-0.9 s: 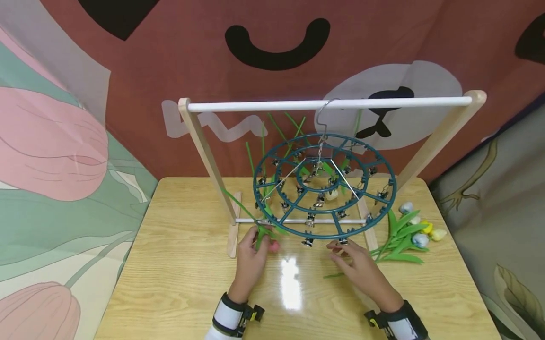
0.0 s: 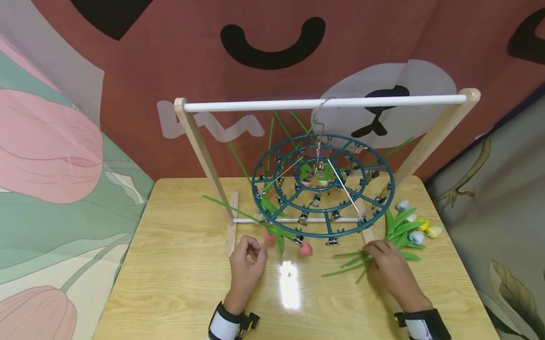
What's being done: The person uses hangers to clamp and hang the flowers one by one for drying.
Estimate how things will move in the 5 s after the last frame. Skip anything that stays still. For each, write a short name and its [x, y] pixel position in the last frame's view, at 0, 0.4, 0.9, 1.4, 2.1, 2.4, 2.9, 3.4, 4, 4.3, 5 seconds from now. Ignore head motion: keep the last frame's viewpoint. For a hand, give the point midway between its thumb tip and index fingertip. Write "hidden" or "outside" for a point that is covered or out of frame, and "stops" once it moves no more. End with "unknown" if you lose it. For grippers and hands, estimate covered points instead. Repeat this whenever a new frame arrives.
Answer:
light blue tulip: [392, 246] [389, 247] [388, 246] [386, 249] [343, 256] [327, 256] [311, 251] [304, 245] [297, 242] [292, 241] [291, 240]
left hand: [264, 248] [280, 260] [303, 268] [309, 254] [290, 244] [286, 245] [266, 236] [285, 243] [298, 243] stops
right hand: [372, 254] [377, 254] [374, 251] [371, 251] [336, 259] [326, 261] [338, 262] [332, 261] [315, 245] [313, 237] [311, 239]

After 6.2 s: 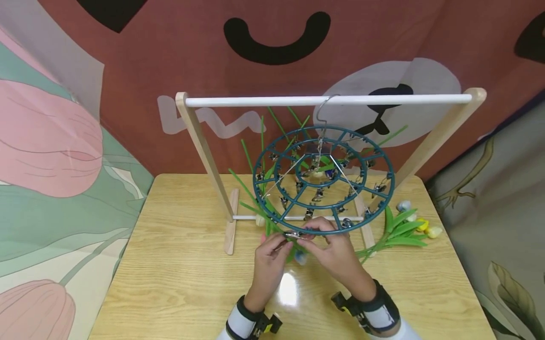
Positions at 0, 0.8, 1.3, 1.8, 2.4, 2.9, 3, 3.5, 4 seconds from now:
light blue tulip: [288, 236] [269, 230] [260, 224] [257, 223] [261, 221] [269, 225] stops
light blue tulip: [390, 226] [390, 226] [390, 226] [390, 226] [391, 226] [389, 226] [389, 229] [385, 247] [373, 251]
left hand: [296, 241] [275, 235] [264, 226] [261, 223] [257, 223] [281, 255] [294, 262] [314, 258] [300, 256]
right hand: [301, 236] [318, 257] [334, 258] [361, 258] [368, 257] [355, 251] [351, 253] [328, 257] [324, 252]

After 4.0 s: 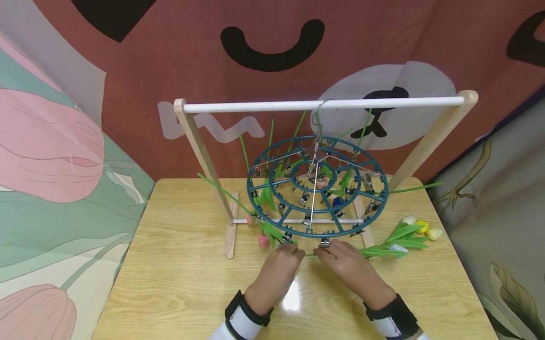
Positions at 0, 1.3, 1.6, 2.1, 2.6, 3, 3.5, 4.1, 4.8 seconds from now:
light blue tulip: [370, 252] [333, 251] [316, 250] [293, 248] [286, 244] [279, 242] [281, 240] [278, 238] [275, 237]
left hand: [299, 259] [264, 253] [287, 260] [303, 252] [296, 250] [293, 251] [291, 248] stops
right hand: [322, 255] [354, 257] [339, 258] [314, 258] [298, 243] [288, 236] [290, 234] [291, 240] [290, 240]

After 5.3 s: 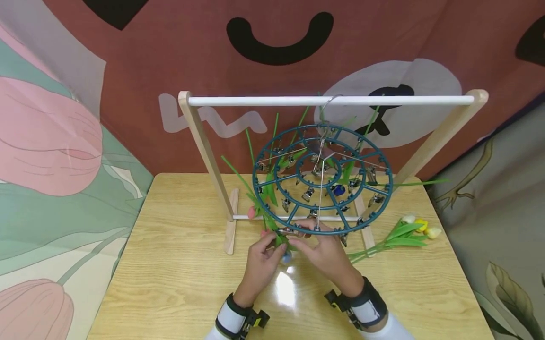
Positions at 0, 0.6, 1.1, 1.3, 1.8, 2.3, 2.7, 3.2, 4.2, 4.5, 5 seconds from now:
light blue tulip: [278, 233] [272, 231] [266, 227] [264, 227] [268, 228] [283, 232] stops
yellow tulip: [399, 234] [399, 234] [399, 234] [399, 235] [401, 235] [403, 239] [398, 241] [388, 244] [346, 247] [340, 247] [335, 248]
pale yellow and white tulip: [409, 239] [409, 239] [409, 239] [409, 239] [411, 242] [410, 256] stops
left hand: [289, 243] [280, 240] [273, 236] [272, 234] [263, 231] [286, 251] [312, 255] [312, 252] [287, 249] [281, 247] [279, 242]
right hand: [293, 235] [320, 258] [355, 255] [361, 256] [364, 253] [360, 250] [342, 249] [330, 249] [354, 246] [357, 251] [354, 251]

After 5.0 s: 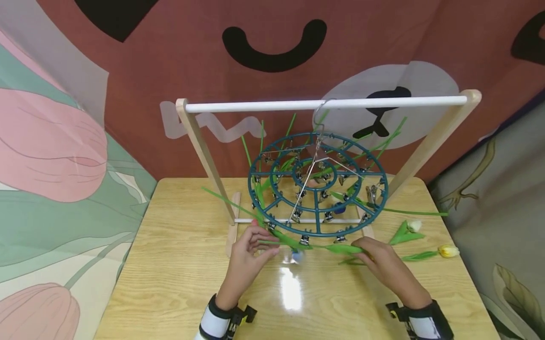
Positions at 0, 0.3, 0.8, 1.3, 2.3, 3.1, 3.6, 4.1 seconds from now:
yellow tulip: [330, 248] [324, 247] [305, 252] [299, 250] [294, 247] [293, 246] [291, 244] [282, 239]
left hand: [277, 244] [297, 251] [310, 253] [308, 253] [308, 252] [306, 251] [303, 249] [291, 246]
right hand: [354, 253] [345, 255] [321, 261] [316, 239] [312, 242] [309, 245] [306, 243] [321, 261]

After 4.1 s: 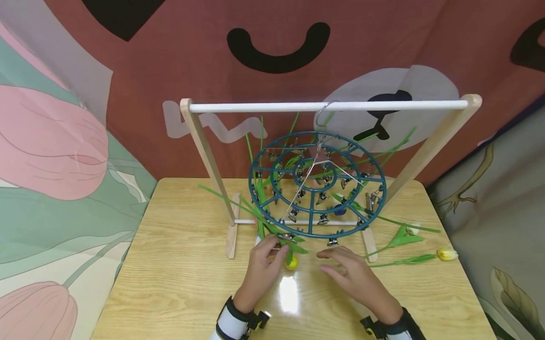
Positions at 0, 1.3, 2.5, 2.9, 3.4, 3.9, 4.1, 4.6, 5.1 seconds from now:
yellow tulip: [284, 240] [273, 231] [297, 242] stops
white tulip: [394, 242] [394, 241] [395, 245] [381, 256] [366, 263] [357, 260] [350, 262] [332, 261] [331, 260]
left hand: [291, 247] [279, 238] [314, 281] [325, 273] [319, 267] [309, 267] [305, 266] [296, 263] [315, 278]
right hand: [321, 262] [379, 254] [381, 252] [366, 262] [349, 269] [337, 265] [337, 266] [351, 264] [352, 263]

